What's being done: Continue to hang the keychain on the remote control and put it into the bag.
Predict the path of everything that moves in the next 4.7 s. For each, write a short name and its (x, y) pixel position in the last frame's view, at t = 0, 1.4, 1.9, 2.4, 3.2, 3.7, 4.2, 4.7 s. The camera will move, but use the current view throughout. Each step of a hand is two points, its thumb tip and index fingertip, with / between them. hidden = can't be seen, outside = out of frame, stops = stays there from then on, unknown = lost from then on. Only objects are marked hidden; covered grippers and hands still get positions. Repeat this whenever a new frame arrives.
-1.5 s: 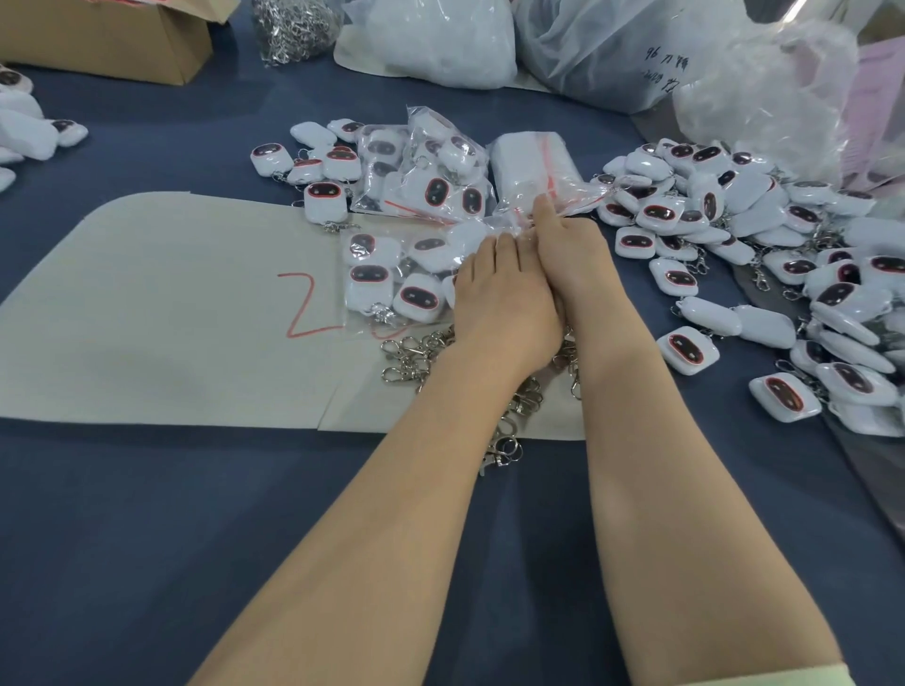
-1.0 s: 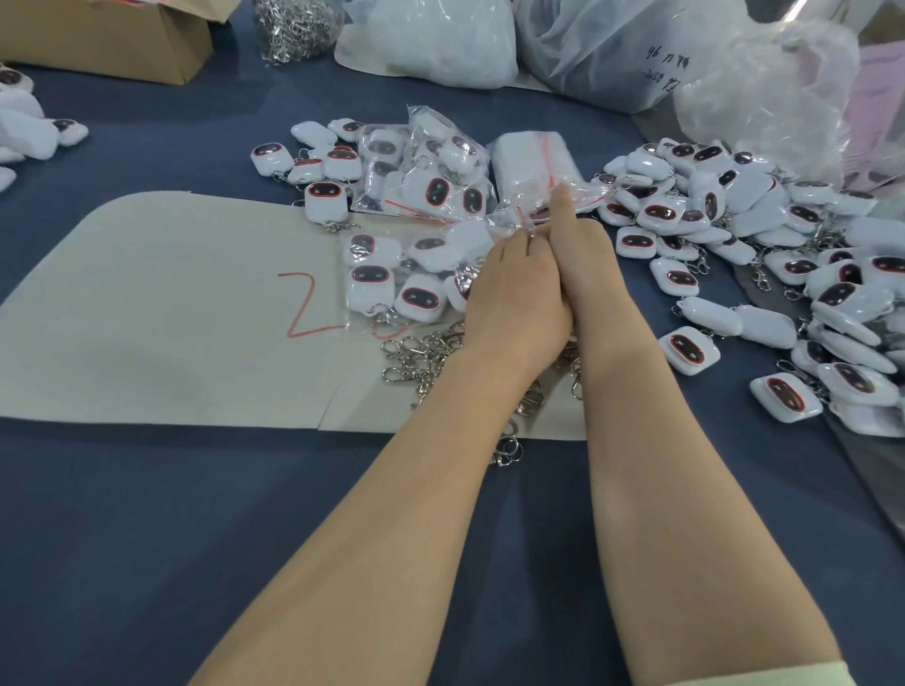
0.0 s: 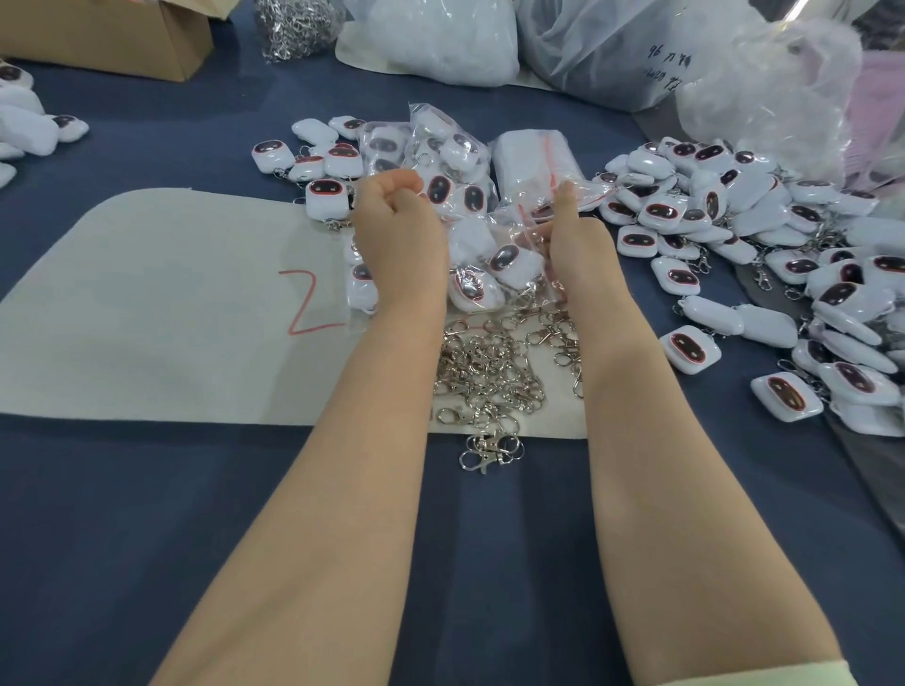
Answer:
clear zip bag of white remotes: (455, 269) (461, 164) (354, 282) (372, 285) (354, 284) stops
white remote key fob: (638, 240) (638, 240) (638, 240) (586, 230) (499, 212) (505, 212) (490, 211) (484, 212)
left hand: (395, 210)/(420, 177) (402, 35)/(379, 40) (467, 225)/(451, 241) (572, 231)/(560, 250) (479, 232)/(476, 213) (493, 221)/(480, 221) (482, 222)/(470, 221) (481, 217)/(470, 224)
right hand: (568, 181)/(522, 238) outside/(454, 9) (528, 204)/(506, 215) (596, 244)/(603, 228) (515, 222)/(501, 207) (484, 211)/(485, 217) (490, 209)/(470, 203) (502, 197)/(468, 206)

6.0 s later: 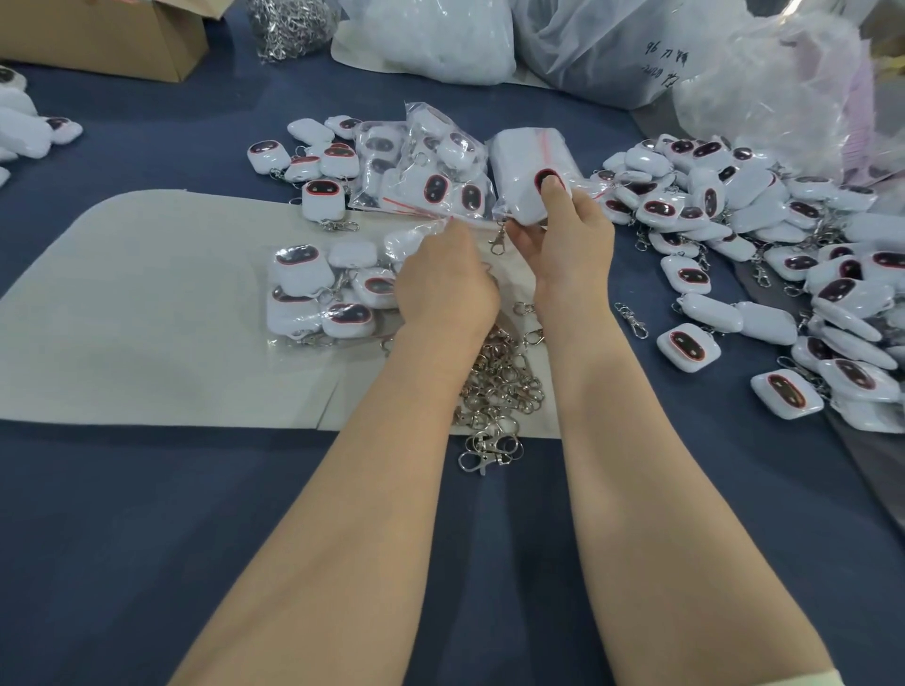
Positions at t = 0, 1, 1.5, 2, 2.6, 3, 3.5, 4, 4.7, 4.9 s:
clear zip bag of white remotes: (356, 284) (359, 283) (359, 280) (354, 282) (432, 231) (525, 208) (513, 218) (516, 229) stops
white remote key fob: (534, 195) (513, 187) hidden hidden hidden hidden hidden hidden hidden hidden
left hand: (473, 263)/(456, 237) (476, 243)/(467, 267) (452, 190)/(448, 201) (450, 189)/(459, 190) (375, 170)/(376, 153) (458, 220)/(440, 223) (486, 229)/(481, 223) (477, 259)/(476, 228) (478, 245)/(478, 223) (477, 247)/(479, 225)
right hand: (540, 184)/(534, 197) (520, 174)/(514, 188) (469, 229)/(477, 221) (480, 236)/(459, 245) (466, 212)/(467, 212) (565, 189)/(582, 178) (576, 191)/(581, 183) (574, 202)/(571, 182) (580, 202)/(583, 188) (576, 205)/(578, 189)

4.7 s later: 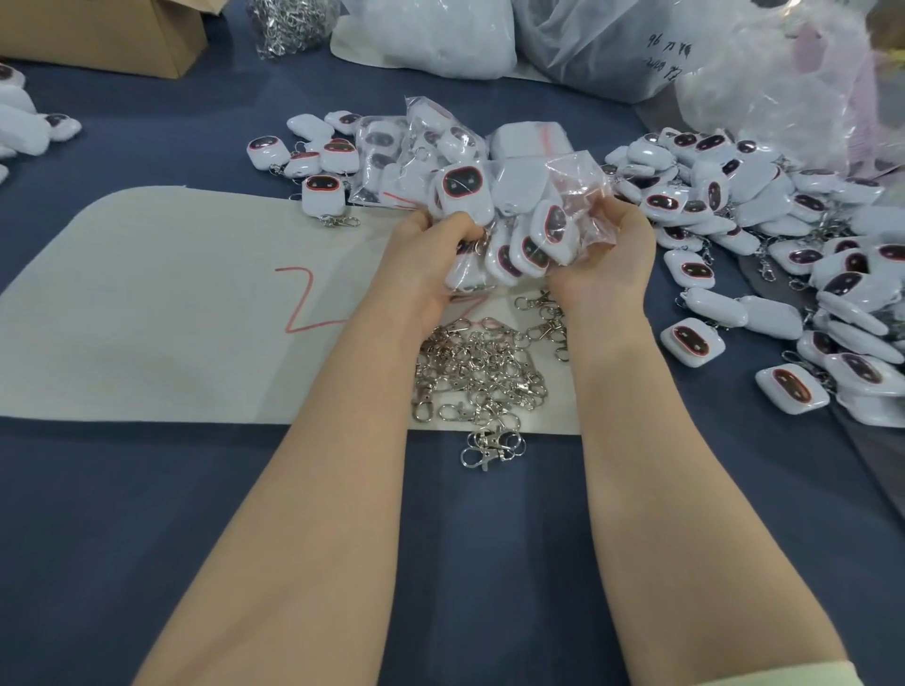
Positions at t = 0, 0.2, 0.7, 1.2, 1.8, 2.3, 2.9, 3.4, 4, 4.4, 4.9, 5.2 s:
clear zip bag of white remotes: (516, 219) (516, 220) (518, 230) (519, 227) (519, 218) (501, 204) (513, 221) stops
left hand: (479, 240)/(479, 218) (478, 242)/(480, 219) (512, 265)/(512, 237) (511, 262)/(492, 214) (519, 214)/(518, 205) (497, 212)/(487, 203) (488, 190)/(489, 196) (488, 214)/(490, 204) (484, 205)/(491, 207) (488, 206)/(487, 210) (484, 208)/(507, 215) (478, 202)/(499, 210)
right hand: (582, 196)/(585, 182) (578, 199)/(580, 182) (573, 201)/(574, 184) (567, 199)/(560, 175) (565, 186)/(551, 168) (559, 180)/(543, 165) (557, 199)/(548, 185) (561, 203)/(551, 185) (565, 202)/(561, 190) (560, 199)/(551, 186) (559, 202)/(555, 189) (559, 200)/(558, 193)

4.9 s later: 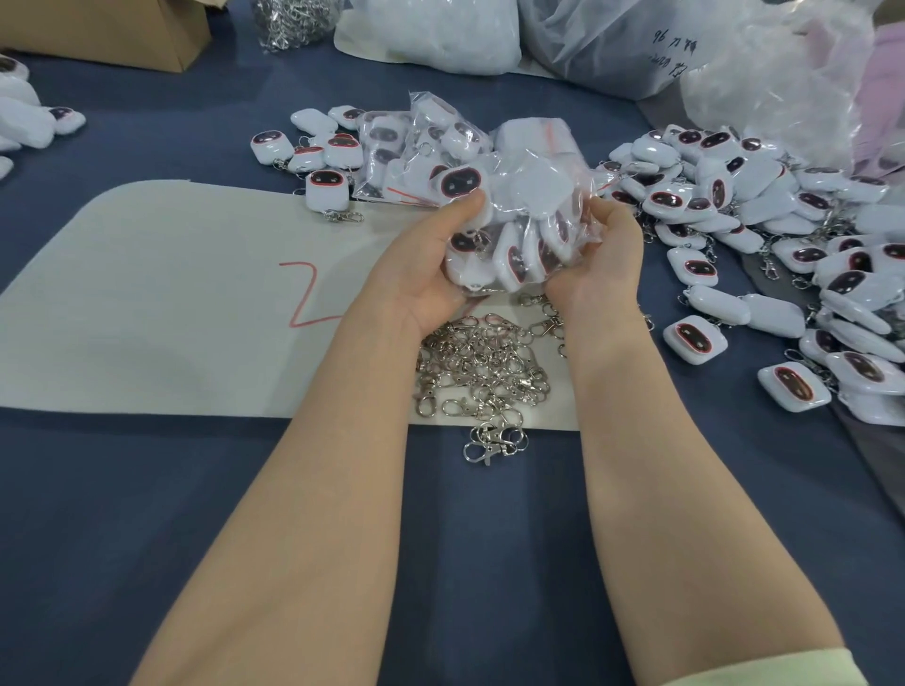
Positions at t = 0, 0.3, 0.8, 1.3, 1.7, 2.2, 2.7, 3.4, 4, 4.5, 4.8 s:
clear zip bag of white remotes: (516, 222) (519, 221) (518, 226) (520, 223) (518, 219) (508, 210) (446, 224) (370, 260) stops
white remote key fob: (693, 266) (693, 266) (693, 266) (693, 266) (693, 266) (693, 266) (693, 266) (630, 224) (568, 182) (517, 199) (518, 199)
left hand: (489, 204)/(511, 211) (482, 198)/(503, 206) (503, 230)/(508, 218) (508, 258)/(496, 215) (518, 242)/(487, 212) (534, 205)/(439, 186) (424, 206)/(354, 143) (452, 231)/(440, 186) (489, 172)/(502, 201) (502, 216)/(494, 197) (503, 222)/(494, 201)
right hand: (563, 198)/(559, 185) (563, 197)/(562, 189) (565, 203)/(565, 192) (569, 196)/(565, 185) (558, 191)/(554, 183) (552, 187)/(550, 182) (466, 205)/(455, 211) (637, 260)/(655, 241) (601, 169)/(573, 168) (502, 192)/(491, 191) (497, 202)/(501, 190)

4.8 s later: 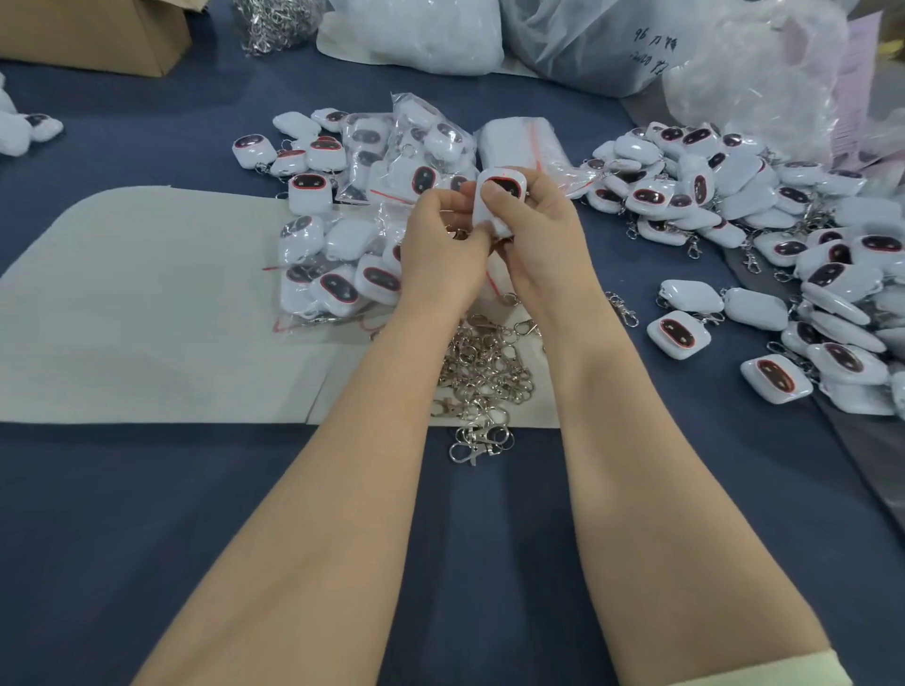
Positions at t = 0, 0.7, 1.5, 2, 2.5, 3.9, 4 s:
white remote key fob: (498, 199) (483, 199) (550, 193) (484, 183) hidden hidden hidden
white remote key fob: (690, 296) (690, 296) (690, 296) (690, 296) (690, 296) (528, 235) (525, 231)
left hand: (486, 222)/(476, 202) (489, 210)/(473, 198) (496, 256)/(443, 233) (458, 211)/(450, 220) (472, 194)/(470, 205) (505, 193)/(489, 156) (494, 204)/(488, 164)
right hand: (479, 203)/(483, 191) (496, 186)/(465, 183) (553, 182)/(545, 195) (486, 177)/(492, 181) (459, 229)/(443, 213) (504, 179)/(509, 201) (499, 190)/(492, 193)

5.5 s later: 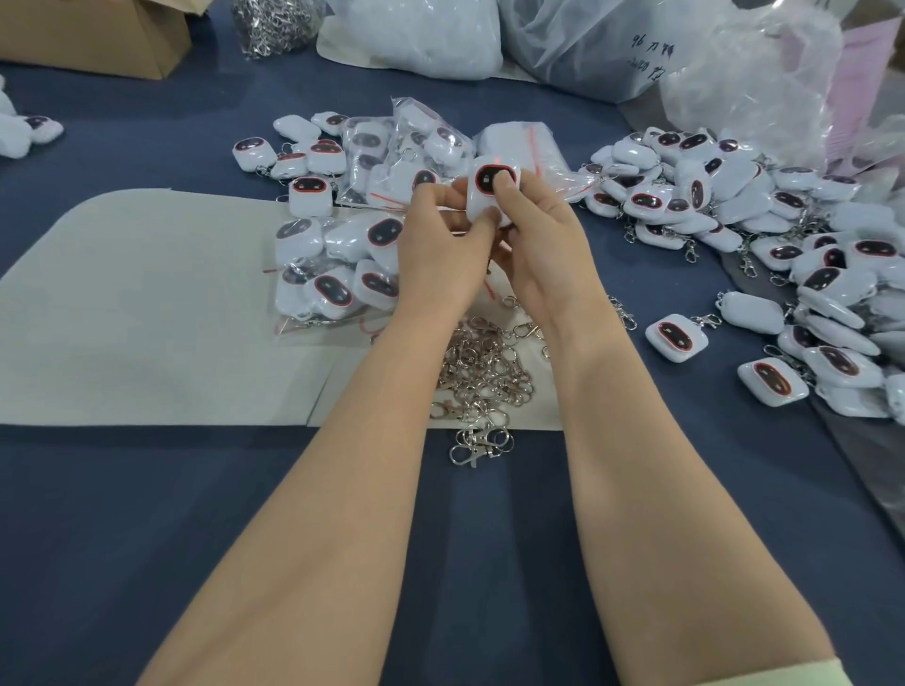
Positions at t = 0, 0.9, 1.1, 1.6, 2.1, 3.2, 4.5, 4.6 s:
clear zip bag of white remotes: (358, 267) (346, 269) (347, 268) (346, 267) (348, 266) (454, 113) (491, 200) (491, 198)
white remote key fob: (492, 191) (535, 193) (528, 193) (481, 187) hidden hidden hidden hidden
left hand: (492, 200)/(470, 198) (495, 253)/(437, 226) (463, 250)/(446, 257) (454, 200)/(453, 214) (455, 185)/(457, 195) (473, 105)/(435, 49) (447, 131)/(453, 119) (457, 128)/(457, 124)
right hand: (493, 184)/(471, 181) (534, 185)/(533, 190) (528, 188)/(551, 190) (483, 185)/(494, 184) (456, 202)/(459, 240) (483, 81)/(446, 81) (472, 98)/(471, 96) (471, 107)/(473, 104)

